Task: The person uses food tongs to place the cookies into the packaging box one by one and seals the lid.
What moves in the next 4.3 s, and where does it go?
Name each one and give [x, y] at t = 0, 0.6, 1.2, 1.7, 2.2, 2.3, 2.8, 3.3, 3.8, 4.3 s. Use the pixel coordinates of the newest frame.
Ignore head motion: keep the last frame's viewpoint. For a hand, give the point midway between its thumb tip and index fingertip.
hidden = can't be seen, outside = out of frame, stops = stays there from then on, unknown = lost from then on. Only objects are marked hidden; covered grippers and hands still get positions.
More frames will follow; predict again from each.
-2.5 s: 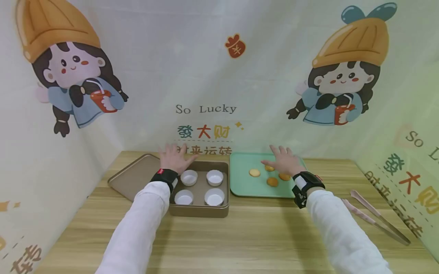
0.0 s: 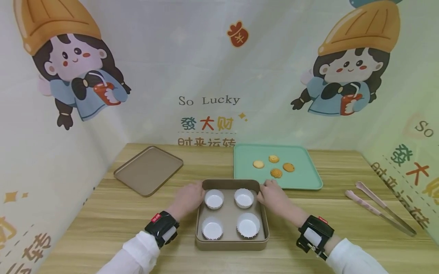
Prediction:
square bronze tin box with paper cups: [232, 215] [252, 214] stops
pink-tipped food tongs: [379, 208] [379, 208] [379, 208] [379, 208] [377, 206] [377, 206] [367, 191] [312, 172] [296, 174] [298, 176]
left hand: [199, 186] [215, 188] stops
right hand: [254, 191] [270, 191] [281, 182] [342, 187] [357, 201] [357, 201] [347, 187] [303, 176] [287, 178] [289, 179]

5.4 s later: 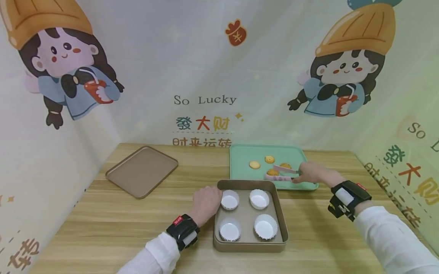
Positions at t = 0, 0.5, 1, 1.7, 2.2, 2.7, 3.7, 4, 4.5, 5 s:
pink-tipped food tongs: [292, 175] [292, 174] [292, 174] [282, 172] [259, 196] [255, 198] [269, 187] [278, 169] [273, 165] [272, 166]
ridged golden-brown cookie: [272, 173] [273, 172] [273, 171] [257, 165] [233, 195] [231, 198] [228, 202] stops
right hand: [286, 179] [286, 177] [286, 177] [275, 176] [255, 197] [252, 200] [261, 188] [270, 173] [265, 169] [263, 168]

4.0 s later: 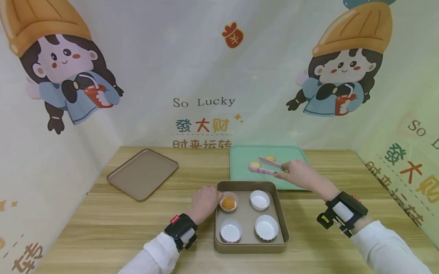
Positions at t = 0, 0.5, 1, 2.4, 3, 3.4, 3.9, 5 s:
pink-tipped food tongs: [277, 169] [273, 165] [272, 166] [287, 201] [284, 203] [297, 172] [304, 167] [303, 170]
pale yellow round cookie: [254, 165] [254, 165] [255, 165] [260, 195] [258, 204] stops
right hand: [269, 174] [265, 169] [263, 169] [282, 203] [279, 204] [289, 176] [298, 170] [296, 173]

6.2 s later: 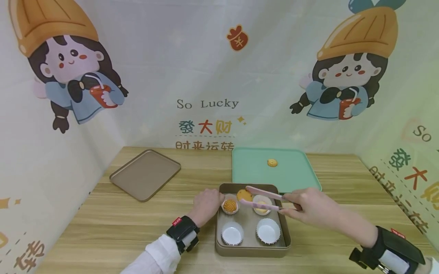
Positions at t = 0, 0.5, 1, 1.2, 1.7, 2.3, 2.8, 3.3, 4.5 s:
pink-tipped food tongs: [278, 202] [264, 228] [262, 232] [263, 228] [290, 165] [285, 166] [285, 167] [287, 167] [298, 202]
flat golden-brown cookie: [244, 196] [233, 228] [232, 234] stops
small yellow patterned cookie: [272, 163] [272, 163] [272, 163] [272, 163] [272, 163] [272, 163] [272, 163] [274, 163] [266, 188]
right hand: [273, 204] [262, 228] [260, 231] [261, 225] [282, 173] [276, 169] [275, 169] [279, 170] [290, 206]

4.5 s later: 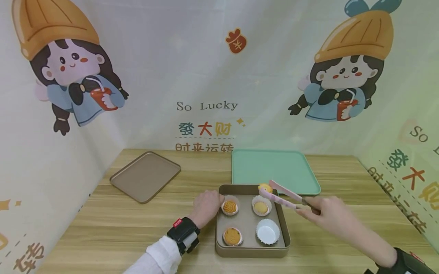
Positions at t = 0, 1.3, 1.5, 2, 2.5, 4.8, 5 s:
pink-tipped food tongs: [297, 202] [298, 238] [296, 239] [316, 203] [335, 186] [337, 198] [337, 198]
small yellow patterned cookie: [265, 189] [268, 229] [266, 231] [263, 234] stops
right hand: [289, 206] [289, 236] [287, 237] [303, 204] [323, 193] [272, 210] [272, 210]

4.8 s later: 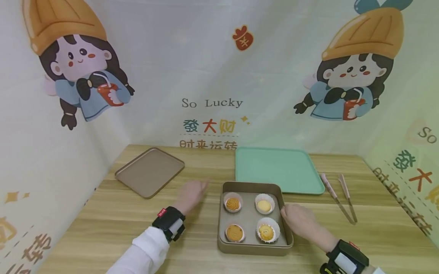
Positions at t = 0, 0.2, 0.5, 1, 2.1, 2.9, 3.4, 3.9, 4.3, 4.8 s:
square bronze tin lid: [150, 172] [150, 172] [150, 172] [152, 172] [235, 161] [252, 171] [254, 177] [255, 170] [254, 180] [251, 185]
right hand: [276, 208] [276, 208] [275, 209] [276, 208] [274, 200] [270, 174] [272, 176] [274, 166] [271, 169] [267, 174]

